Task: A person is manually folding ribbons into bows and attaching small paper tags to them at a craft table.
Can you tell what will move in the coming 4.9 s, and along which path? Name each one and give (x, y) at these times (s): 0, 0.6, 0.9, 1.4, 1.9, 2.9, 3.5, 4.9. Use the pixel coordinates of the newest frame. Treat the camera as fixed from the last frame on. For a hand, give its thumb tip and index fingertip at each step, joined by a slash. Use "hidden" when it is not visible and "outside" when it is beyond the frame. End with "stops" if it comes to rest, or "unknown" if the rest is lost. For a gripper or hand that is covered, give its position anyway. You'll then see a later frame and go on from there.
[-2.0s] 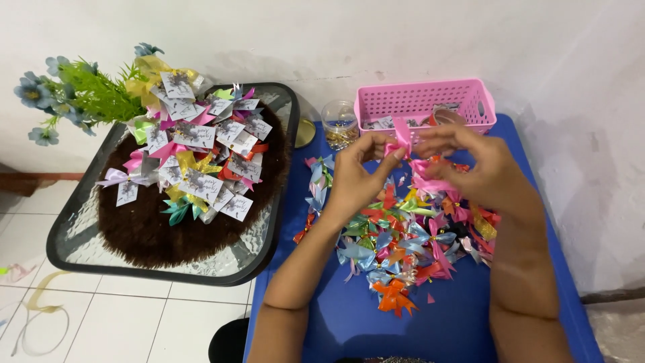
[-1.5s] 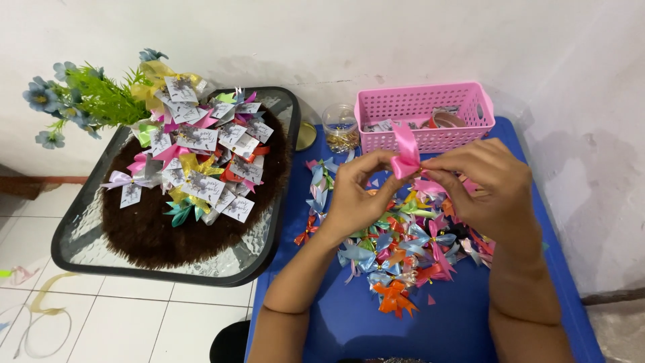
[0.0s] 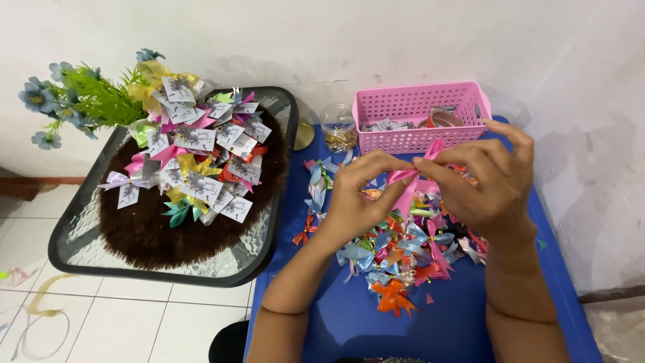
pink ribbon bow with gold tie: (416, 173) (414, 168) (408, 159) (430, 165) (425, 161) (411, 146) stops
left hand: (413, 178)/(414, 172) (407, 169)/(408, 167) (397, 162)/(401, 159) (425, 180)/(407, 132) (413, 171)/(418, 160) (407, 161)/(407, 158) stops
right hand: (436, 153)/(417, 162) (420, 160)/(420, 178) (426, 161)/(419, 171) (431, 154)/(436, 135) (420, 167)/(457, 106) (421, 163)/(449, 106) (412, 173)/(420, 164) (412, 170)/(419, 127)

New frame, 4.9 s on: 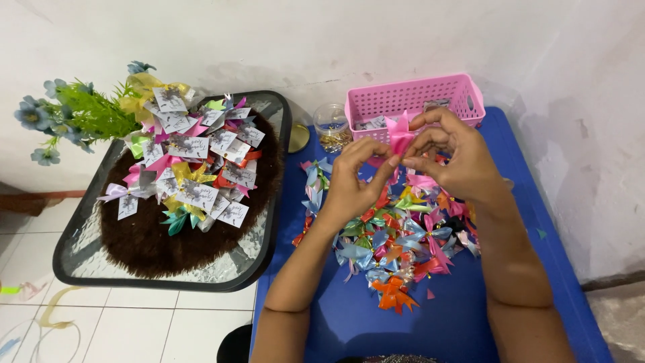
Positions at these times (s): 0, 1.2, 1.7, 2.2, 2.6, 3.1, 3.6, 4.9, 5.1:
pink ribbon bow with gold tie: (399, 140) (394, 140) (398, 149) (388, 142) (384, 140) (389, 139) (392, 137) (373, 126) (373, 126)
left hand: (398, 160)/(395, 159) (404, 152)/(393, 141) (415, 164)/(408, 158) (399, 150)/(393, 147) (393, 144)/(386, 144) (398, 145)/(390, 140) (402, 149)/(394, 142) (381, 136)/(376, 137) (379, 135)/(374, 138)
right hand: (404, 166)/(409, 123) (405, 150)/(419, 114) (407, 138)/(419, 102) (399, 145)/(417, 97) (389, 162)/(406, 101) (395, 156)/(411, 99) (403, 145)/(426, 91) (388, 111)/(392, 112) (385, 110)/(387, 109)

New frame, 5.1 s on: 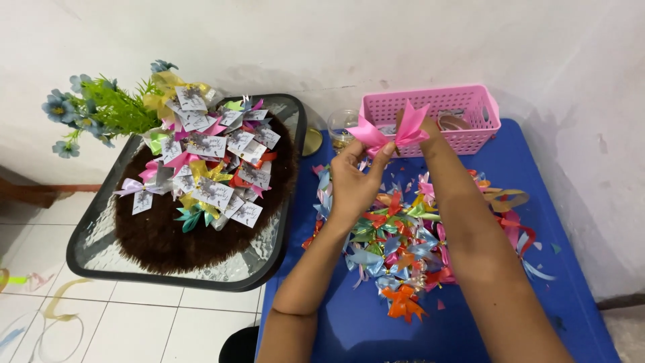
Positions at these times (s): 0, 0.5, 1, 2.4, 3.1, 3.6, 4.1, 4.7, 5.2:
pink ribbon bow with gold tie: (389, 136) (386, 135) (375, 131) (356, 126) (358, 125) (363, 125) (387, 130) (384, 139) (396, 146)
printed paper tag: hidden hidden (418, 106) (405, 138) (396, 149) (394, 146) (427, 156) (412, 192) (416, 172)
left hand: (395, 145)/(390, 148) (392, 147)/(385, 148) (384, 143)/(378, 144) (361, 139)/(357, 137) (360, 138)/(361, 139) (366, 139)/(365, 137) (379, 146)/(385, 151) (393, 150)/(385, 146) (401, 158)/(395, 155)
right hand: (398, 119)/(399, 118) (398, 116)/(395, 113) (424, 97)/(427, 91) (422, 137)/(422, 115) (410, 156)/(419, 142) (409, 153)/(416, 142) (439, 124)/(429, 139) (407, 167)/(407, 148) (421, 139)/(425, 137)

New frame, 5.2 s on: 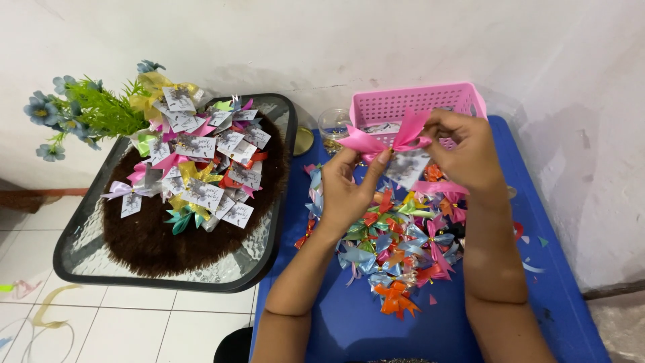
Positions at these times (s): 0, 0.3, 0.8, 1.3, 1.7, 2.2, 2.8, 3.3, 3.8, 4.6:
pink ribbon bow with gold tie: (387, 141) (389, 143) (407, 133) (395, 138) (400, 146) (387, 143) (380, 131) (390, 128) (396, 134) (404, 139)
printed paper tag: (407, 167) (458, 174) (429, 183) (427, 191) (427, 194) (420, 193) (403, 143) (402, 146) (401, 151) hidden
left hand: (392, 153)/(386, 150) (388, 157)/(386, 153) (390, 142)/(336, 110) (389, 149)/(388, 142) (391, 155)/(394, 148) (378, 146)/(381, 148) (367, 143)/(371, 143) (375, 148)/(378, 140) (379, 151)/(381, 138) (388, 157)/(393, 147)
right hand: (411, 135)/(415, 132) (436, 131)/(434, 126) (418, 141)/(426, 142) (404, 156)/(408, 144) (405, 155)/(413, 152) (398, 157)/(400, 152) (410, 148)/(416, 139) (399, 154)/(416, 108) (395, 155)/(409, 136) (400, 151)/(419, 116)

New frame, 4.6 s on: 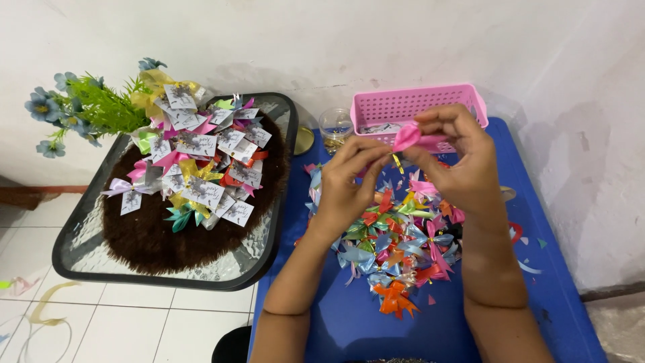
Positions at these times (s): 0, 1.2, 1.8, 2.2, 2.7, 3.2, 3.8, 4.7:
pink ribbon bow with gold tie: (405, 139) hidden (392, 158) (383, 159) (377, 157) (387, 136) (387, 132) (165, 108)
printed paper tag: hidden (401, 175) (401, 173) (400, 170) (395, 166) (392, 152) (389, 154) (169, 120)
left hand: (388, 156)/(394, 146) (390, 159)/(397, 159) (393, 159)/(394, 153) (391, 158)/(391, 154) (386, 157)/(385, 155) (378, 147)/(376, 141) (377, 144)/(375, 141) (325, 117)/(332, 112)
right hand: (400, 151)/(419, 116) (392, 151)/(399, 154) (397, 146)/(395, 145) (399, 150)/(400, 153) (390, 150)/(399, 151) (403, 144)/(415, 91) (402, 158)/(403, 101) (202, 124)/(183, 120)

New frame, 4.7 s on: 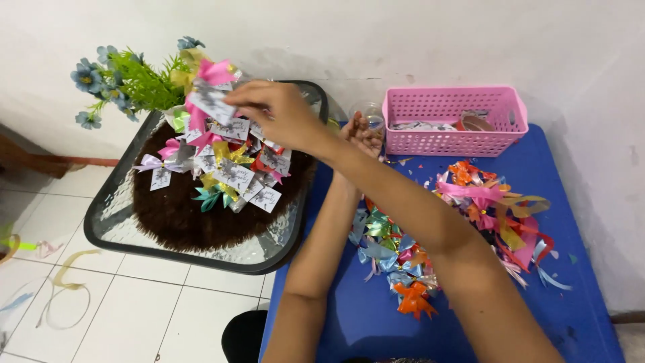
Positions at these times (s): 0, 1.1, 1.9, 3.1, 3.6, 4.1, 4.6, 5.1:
pink ribbon bow with gold tie: (208, 91) (212, 107) stops
printed paper tag: (212, 103) (206, 121) stops
pink satin ribbon bow: (472, 193) (472, 193) (533, 166) (547, 198) stops
sheer gold ribbon bow: (518, 208) (518, 208) (537, 216) (572, 232) stops
small red-orange ribbon bow: hidden hidden hidden (429, 167) (445, 170) (462, 192) (454, 164) (445, 151)
left hand: (356, 112)/(363, 107) (368, 112)/(382, 121) (400, 127)/(409, 140) (422, 150)/(420, 132) (440, 170)/(439, 163) (453, 191)/(456, 197) (436, 162)/(447, 165) (434, 150)/(443, 152)
right hand: (241, 110)/(224, 104) (498, 166)/(494, 157) (536, 172)/(540, 175) (432, 178)/(425, 157) (443, 175)/(446, 167) (466, 188)/(465, 185) (460, 158)/(459, 163) (447, 147)/(456, 148)

